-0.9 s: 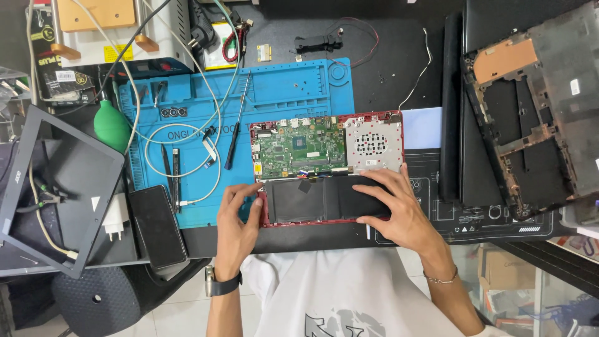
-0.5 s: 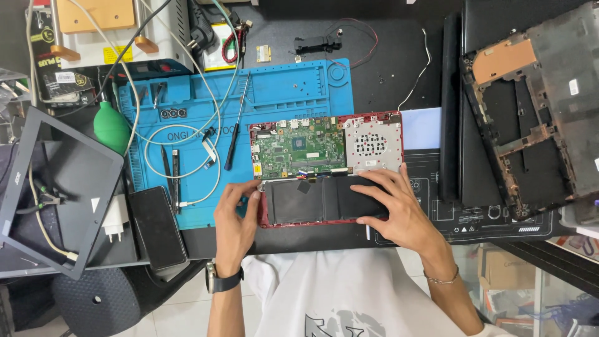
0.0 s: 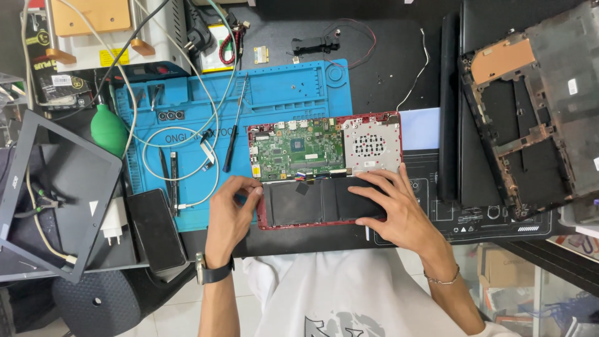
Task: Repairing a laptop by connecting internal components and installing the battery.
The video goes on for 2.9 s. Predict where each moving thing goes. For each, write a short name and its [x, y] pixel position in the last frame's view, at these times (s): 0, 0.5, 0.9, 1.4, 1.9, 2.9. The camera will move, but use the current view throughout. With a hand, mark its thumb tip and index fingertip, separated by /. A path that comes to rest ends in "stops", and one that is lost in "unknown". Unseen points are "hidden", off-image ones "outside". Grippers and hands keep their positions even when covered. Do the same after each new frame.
left hand: [260, 190]/[258, 186] [260, 188]/[249, 176] [271, 211]/[255, 178] [273, 219]/[256, 178] [281, 214]/[252, 177] [269, 207]/[242, 185]
right hand: [359, 226]/[351, 191] [358, 225]/[352, 191] [357, 223]/[351, 189] [394, 194]/[400, 171] [388, 202]/[408, 171] [381, 202]/[399, 174]

